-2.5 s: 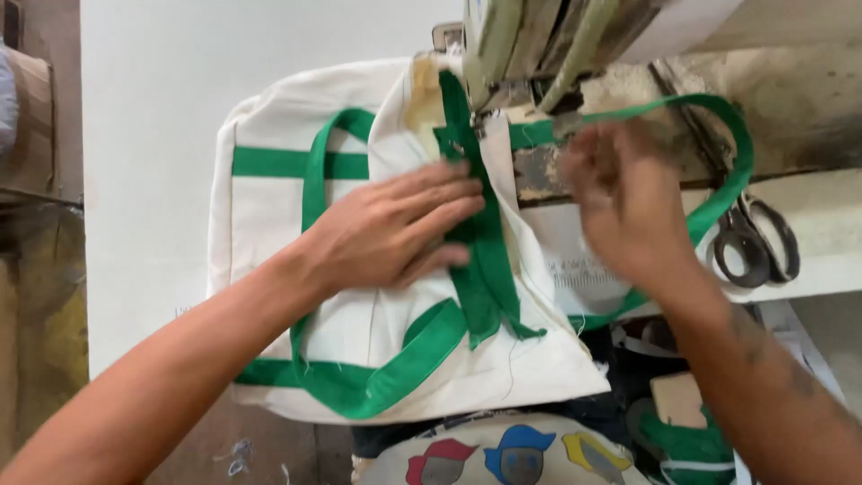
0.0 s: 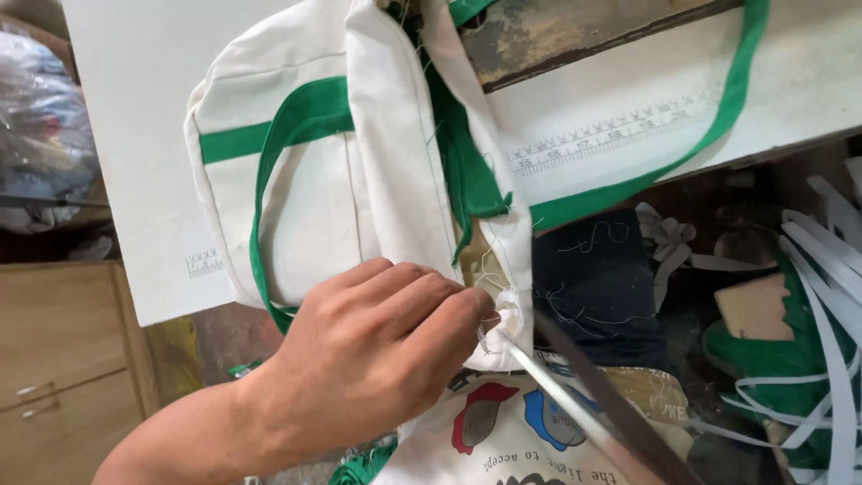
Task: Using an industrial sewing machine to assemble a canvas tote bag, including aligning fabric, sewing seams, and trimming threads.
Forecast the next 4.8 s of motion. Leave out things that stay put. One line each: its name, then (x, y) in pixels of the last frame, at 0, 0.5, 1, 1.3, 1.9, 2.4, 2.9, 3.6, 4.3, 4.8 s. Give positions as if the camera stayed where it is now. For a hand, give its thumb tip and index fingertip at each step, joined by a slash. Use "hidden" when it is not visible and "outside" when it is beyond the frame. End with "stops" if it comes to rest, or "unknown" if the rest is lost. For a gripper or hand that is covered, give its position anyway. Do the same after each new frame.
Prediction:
white canvas tote bag with green straps: (364, 189) (368, 178) (362, 178) (349, 192) (357, 176) (330, 165) (348, 171) (342, 172) (340, 157) (331, 162)
left hand: (494, 307)/(475, 310) (519, 332)/(497, 332) (522, 433)/(488, 270) (448, 343)/(488, 294) (481, 414)/(519, 277) (365, 393)/(368, 265) (457, 236)/(462, 197) (443, 260)/(468, 213) (471, 200)/(464, 159) (463, 195)/(466, 164)

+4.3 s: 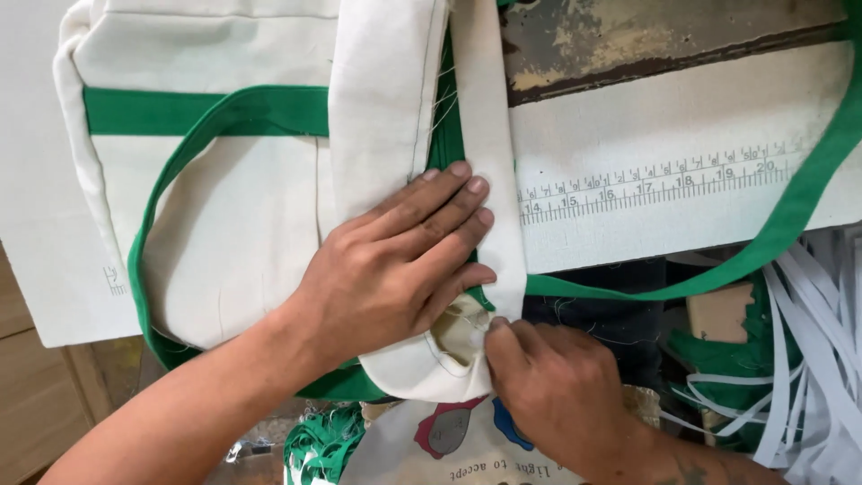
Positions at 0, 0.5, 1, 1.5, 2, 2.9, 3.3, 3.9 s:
white canvas tote bag with green straps: (317, 182) (305, 196) (314, 203) (312, 201) (302, 184) (315, 191) (309, 203) (307, 195)
left hand: (495, 272)/(489, 214) (485, 263)/(490, 216) (473, 198)/(438, 71) (478, 208)/(438, 50) (456, 206)/(441, 70) (520, 408)/(490, 426) (517, 275)/(496, 231) (456, 307)/(491, 237)
right hand: (492, 334)/(501, 346) (499, 171)/(478, 72) (481, 190)/(456, 68) (478, 195)/(456, 59) (482, 177)/(452, 58) (562, 144)/(608, 66) (524, 291)/(538, 277) (547, 318)/(545, 304)

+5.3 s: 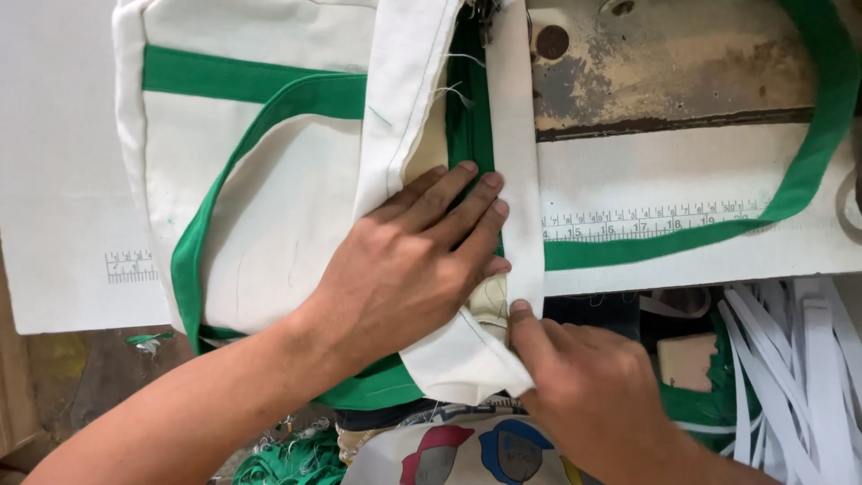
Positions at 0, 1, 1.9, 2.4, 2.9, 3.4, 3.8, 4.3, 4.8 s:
white canvas tote bag with green straps: (343, 189) (334, 175) (318, 103) (328, 133) (319, 134) (317, 134) (318, 135) (315, 151) (313, 145)
left hand: (507, 264)/(499, 204) (490, 213)/(496, 140) (424, 319)/(417, 329) (580, 481)/(494, 406) (480, 228)/(496, 149) (416, 204)/(487, 148) (467, 227)/(515, 167) (477, 269)/(493, 197) (483, 258)/(504, 166)
right hand: (552, 359)/(518, 316) (501, 223)/(495, 123) (506, 136)/(499, 36) (506, 258)/(543, 231) (504, 263)/(515, 282) (544, 269)/(565, 254) (508, 280)/(516, 269) (501, 283)/(508, 251) (503, 238)/(508, 171)

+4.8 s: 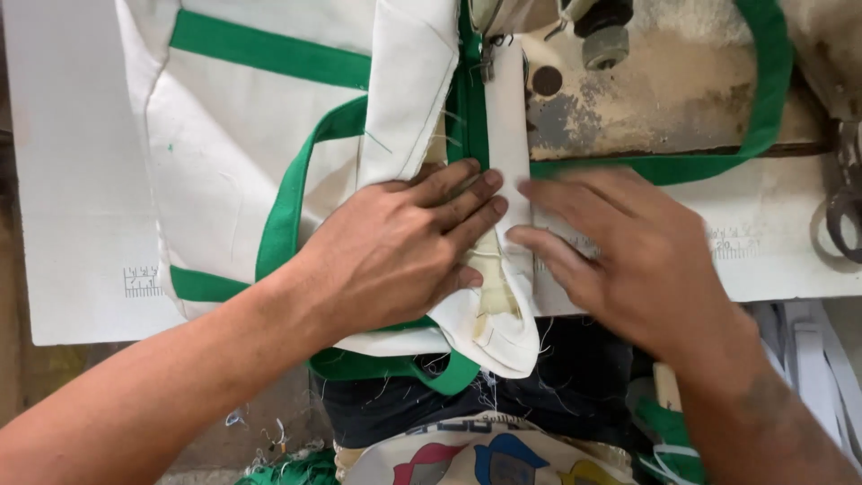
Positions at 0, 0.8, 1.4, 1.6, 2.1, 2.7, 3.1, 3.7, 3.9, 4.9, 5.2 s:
white canvas tote bag with green straps: (330, 175) (326, 156) (324, 116) (324, 104) (328, 93) (318, 64) (283, 147) (288, 146) (276, 155) (277, 142) (278, 139)
left hand: (486, 281)/(505, 196) (478, 257)/(493, 182) (475, 191)/(489, 120) (477, 175)/(491, 105) (476, 167)/(493, 96) (356, 203)/(384, 138) (530, 258)/(539, 242) (488, 213)/(482, 117) (483, 230)/(485, 135) (472, 219)/(474, 192) (473, 227)/(493, 134)
right hand: (505, 263)/(510, 202) (490, 238)/(497, 160) (502, 178)/(496, 105) (505, 163)/(500, 81) outside (452, 299)/(454, 125) (508, 359)/(494, 270) (510, 421)/(537, 303) (556, 446)/(461, 352) (533, 229)/(527, 210) (501, 207)/(502, 190)

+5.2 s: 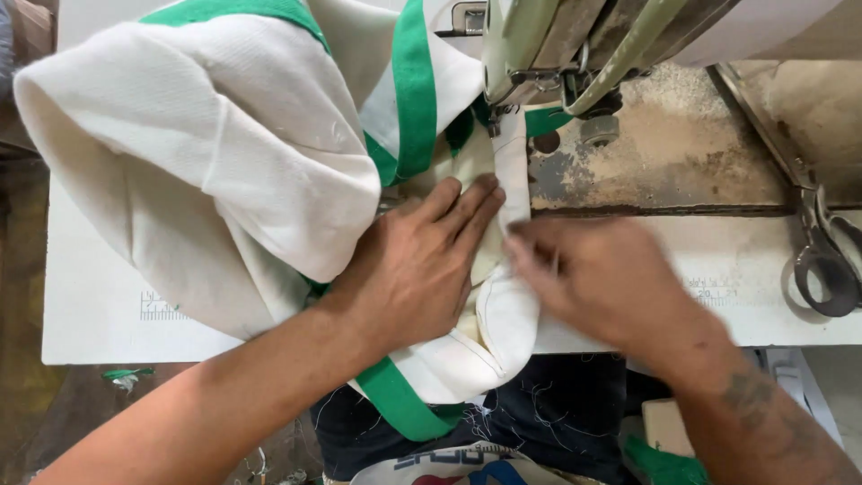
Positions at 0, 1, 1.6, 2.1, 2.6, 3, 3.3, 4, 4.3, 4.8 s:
white canvas tote bag with green straps: (303, 182) (302, 175) (286, 160) (320, 283) (389, 246) (375, 295) (396, 301) (388, 298) (374, 288) (382, 291)
left hand: (476, 269)/(498, 188) (462, 257)/(493, 185) (480, 251)/(479, 182) (464, 455)/(467, 476) (571, 384)/(560, 374) (480, 276)/(403, 278) (484, 325)/(517, 221) (479, 319)/(506, 239) (460, 289)/(501, 242) (475, 300)/(518, 244)
right hand: (503, 252)/(503, 235) (490, 229)/(491, 171) (496, 196)/(495, 145) (526, 355)/(529, 310) (524, 350)/(580, 315) (561, 327)/(568, 323) (586, 322)/(591, 316) (529, 348)/(530, 364) (520, 347)/(521, 365) (663, 292)/(619, 276)

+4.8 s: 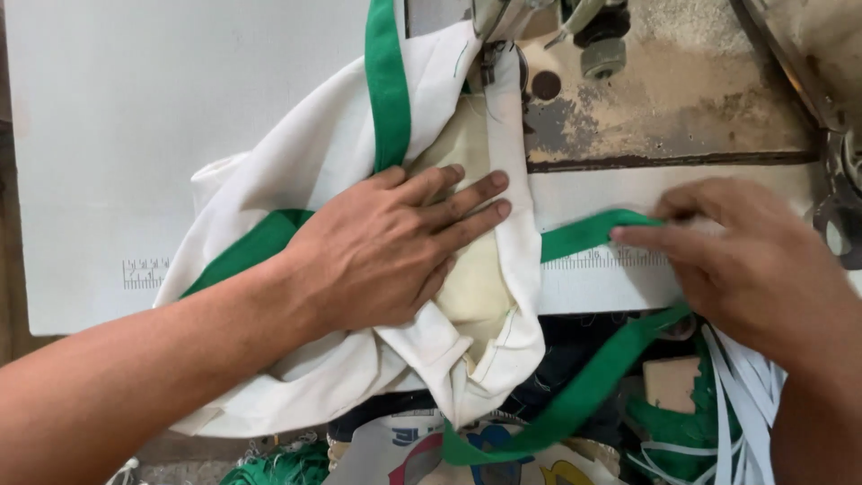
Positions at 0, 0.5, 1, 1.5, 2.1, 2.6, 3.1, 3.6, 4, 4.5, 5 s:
white canvas tote bag with green straps: (370, 256) (354, 258) (336, 255) (327, 203) (324, 201) (328, 221) (346, 233) (343, 237) (343, 234) (339, 226) (334, 218)
left hand: (466, 262)/(512, 201) (445, 283)/(497, 201) (423, 280)/(487, 212) (404, 233)/(489, 165) (452, 31)/outside (456, 238)/(480, 151) (470, 249)/(473, 151) (436, 263)/(507, 222) (425, 269)/(499, 220) (443, 267)/(498, 215) (437, 250)/(493, 190)
right hand: (668, 250)/(621, 234) (499, 261)/(493, 202) (481, 263)/(485, 187) (486, 218)/(489, 138) (485, 195)/(479, 120) (508, 192)/(526, 72) (544, 298)/(551, 301) (512, 325)/(517, 306) (503, 326)/(505, 308) (506, 244)/(497, 169) (492, 248)/(489, 152)

